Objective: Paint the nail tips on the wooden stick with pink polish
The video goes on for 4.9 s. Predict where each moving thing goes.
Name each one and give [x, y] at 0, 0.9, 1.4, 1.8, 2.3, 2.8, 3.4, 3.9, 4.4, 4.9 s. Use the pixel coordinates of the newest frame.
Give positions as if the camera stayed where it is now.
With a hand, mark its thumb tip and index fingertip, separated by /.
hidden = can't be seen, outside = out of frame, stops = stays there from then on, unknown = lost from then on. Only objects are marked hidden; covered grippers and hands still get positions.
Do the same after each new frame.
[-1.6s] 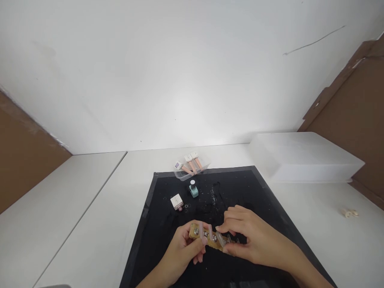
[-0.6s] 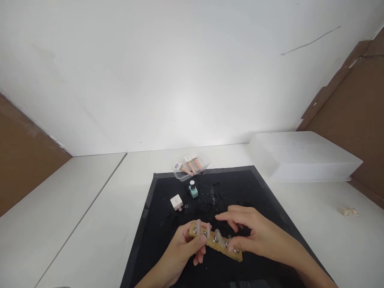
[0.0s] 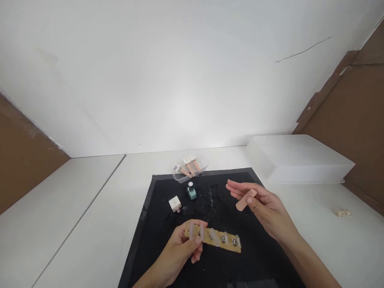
wooden nail tip stand: [213, 238] [207, 232] stops
pink polish brush cap: [246, 200] [227, 218] [229, 217] [231, 217] [235, 218] [233, 221] [232, 219] [226, 221] [214, 218] [212, 224]
translucent nail tip: [214, 236] [213, 228] [212, 228] [212, 228] [216, 233] [211, 226] [208, 228] stops
left hand: [202, 234]/[205, 227] [202, 227]/[204, 221] [201, 227]/[204, 221] [201, 227]/[203, 221] [209, 236]/[208, 225] [203, 233]/[198, 225] [188, 237]/[192, 227] [169, 209]/[172, 196] [173, 205]/[174, 197] [175, 208]/[175, 198]
right hand: [247, 195]/[236, 186] [228, 221]/[220, 215] [230, 221]/[225, 217] [232, 220]/[227, 217] [233, 211]/[229, 215] [229, 211]/[227, 217] [227, 210]/[225, 216] [221, 212]/[221, 220] [215, 222]/[210, 219] [219, 226]/[209, 219]

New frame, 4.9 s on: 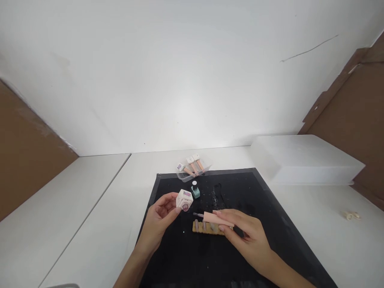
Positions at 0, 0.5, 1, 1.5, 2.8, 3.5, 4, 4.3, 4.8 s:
pink polish brush cap: [217, 220] [216, 224] [217, 225] [209, 227] [217, 221] [225, 200] [207, 183] [196, 181] [188, 186]
white square polish bottle: [184, 200] [187, 203] [183, 204] [194, 217] [190, 207] [181, 199] [165, 198] [159, 197] [160, 196]
teal polish bottle: [196, 190] [196, 190] [196, 190] [196, 190] [196, 190] [196, 190] [196, 190] [192, 191] [185, 197]
left hand: [181, 205]/[181, 195] [183, 212]/[180, 202] [182, 213]/[174, 207] [188, 225]/[185, 221] [188, 215]/[182, 209] [182, 207]/[176, 200] [168, 205]/[162, 198] [163, 204]/[157, 197] [164, 204]/[159, 196]
right hand: [224, 223]/[214, 215] [223, 228]/[213, 219] [223, 228]/[214, 221] [218, 233]/[210, 232] [215, 218]/[215, 223] [229, 197]/[218, 196] [201, 190]/[203, 190] [192, 198]/[186, 179] [185, 202]/[179, 186]

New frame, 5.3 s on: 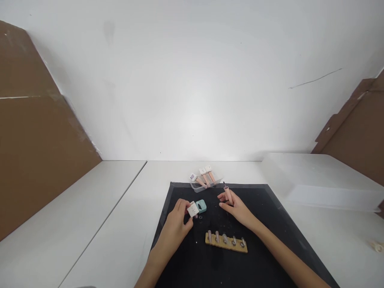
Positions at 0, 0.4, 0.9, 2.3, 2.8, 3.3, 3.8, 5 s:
wooden nail tip stand: [226, 242] [226, 242] [226, 242] [212, 226] [209, 232] [213, 238] [215, 239] [218, 245]
pink polish brush cap: [229, 195] [231, 195] [245, 196] [242, 211] [238, 213] [241, 216] [241, 221] [242, 219]
translucent nail tip: [225, 238] [225, 238] [225, 238] [213, 213] [211, 218] [216, 228] [222, 234] [224, 239]
left hand: [189, 216]/[194, 210] [188, 220]/[195, 214] [199, 239]/[208, 225] [210, 224]/[209, 215] [208, 220]/[211, 219] [214, 228]/[217, 219] [224, 234]/[224, 230] [224, 238]/[225, 230]
right hand: [219, 203]/[218, 197] [223, 199]/[225, 201] [244, 195]/[246, 208] [233, 224]/[241, 222] [231, 218]/[233, 227] [240, 219]/[231, 214] [240, 217]/[238, 222] [241, 212]/[238, 218]

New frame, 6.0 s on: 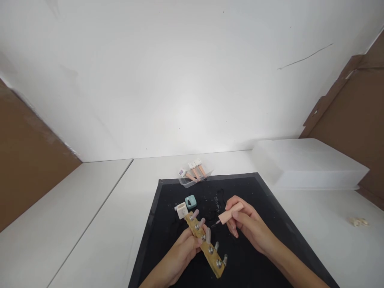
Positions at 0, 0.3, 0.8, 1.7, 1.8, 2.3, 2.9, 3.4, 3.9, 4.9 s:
wooden nail tip stand: [205, 245] [207, 245] [207, 247] [206, 248] [206, 248] [208, 248] [207, 244] [207, 243] [208, 244] [212, 250]
pink polish brush cap: [230, 213] [228, 223] [224, 222] [224, 222] [224, 222] [223, 227] [217, 226] [218, 225] [235, 214] [229, 227]
translucent nail tip: [208, 235] [212, 237] [213, 240] [211, 240] [211, 240] [210, 243] [208, 238] [209, 238] [211, 239] [215, 246]
left hand: [202, 238]/[207, 225] [207, 241]/[211, 230] [207, 243]/[212, 230] [204, 243]/[210, 230] [203, 243]/[209, 231] [203, 245]/[210, 233] [203, 240]/[208, 227] [203, 242]/[208, 229] [208, 245]/[211, 234] [210, 249]/[213, 236]
right hand: [231, 209]/[227, 212] [226, 218]/[224, 222] [221, 216]/[222, 222] [224, 217]/[220, 221] [225, 219]/[221, 222] [223, 224]/[220, 227] [223, 228]/[218, 232] [223, 225]/[221, 233] [233, 213]/[231, 216] [228, 227]/[226, 234]

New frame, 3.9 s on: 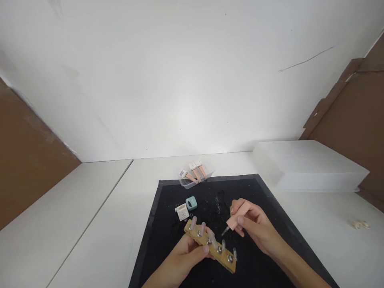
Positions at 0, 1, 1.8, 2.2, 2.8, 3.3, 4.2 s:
wooden nail tip stand: [210, 246] [214, 252] [214, 253] [214, 253] [215, 253] [215, 256] [213, 257]
pink polish brush cap: [238, 216] [232, 229] [232, 228] [234, 222] [237, 236] [239, 224] [235, 232]
translucent nail tip: [213, 242] [217, 249] [216, 248] [214, 246] [216, 248] [217, 248] [222, 254]
left hand: [210, 248]/[213, 236] [212, 252]/[215, 238] [210, 251]/[214, 239] [210, 251]/[215, 238] [214, 252]/[218, 238] [214, 256]/[218, 238] [219, 255]/[222, 257]
right hand: [236, 215]/[234, 218] [230, 229]/[228, 237] [230, 230]/[226, 233] [235, 221]/[229, 225] [234, 232]/[232, 243] [236, 220]/[232, 228] [228, 224]/[231, 236]

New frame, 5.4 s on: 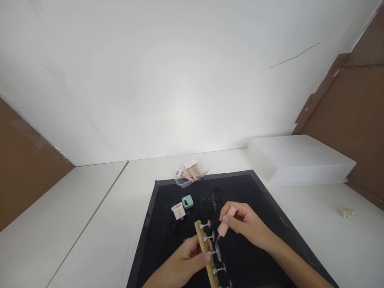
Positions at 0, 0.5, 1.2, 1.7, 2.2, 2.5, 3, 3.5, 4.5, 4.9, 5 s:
wooden nail tip stand: [208, 256] [207, 256] [208, 256] [190, 240] [190, 244] [190, 245] [194, 243] [194, 251] stops
pink polish brush cap: [227, 221] [225, 219] [227, 217] [220, 219] [217, 238] [218, 230] [220, 209] [213, 212] [198, 223] stops
translucent nail tip: [218, 252] [218, 252] [216, 250] [218, 257] [218, 257] [220, 250] [213, 228] [203, 234] [193, 253] [195, 251] [196, 252]
left hand: [213, 253]/[215, 256] [213, 255]/[215, 257] [212, 253]/[213, 250] [187, 230]/[195, 229] [185, 232]/[193, 232] [185, 232]/[193, 232] [192, 239]/[197, 232] [192, 253]/[197, 240] [189, 261]/[195, 244] [191, 258]/[194, 238] [191, 259]/[193, 242]
right hand: [220, 216]/[225, 229] [219, 214]/[223, 226] [220, 208]/[222, 217] [219, 228]/[215, 228] [224, 263]/[209, 249] [226, 254]/[216, 248] [217, 232]/[216, 231] [207, 238]/[213, 236] [203, 261]/[205, 260] [206, 259]/[205, 262] [207, 260]/[207, 263]

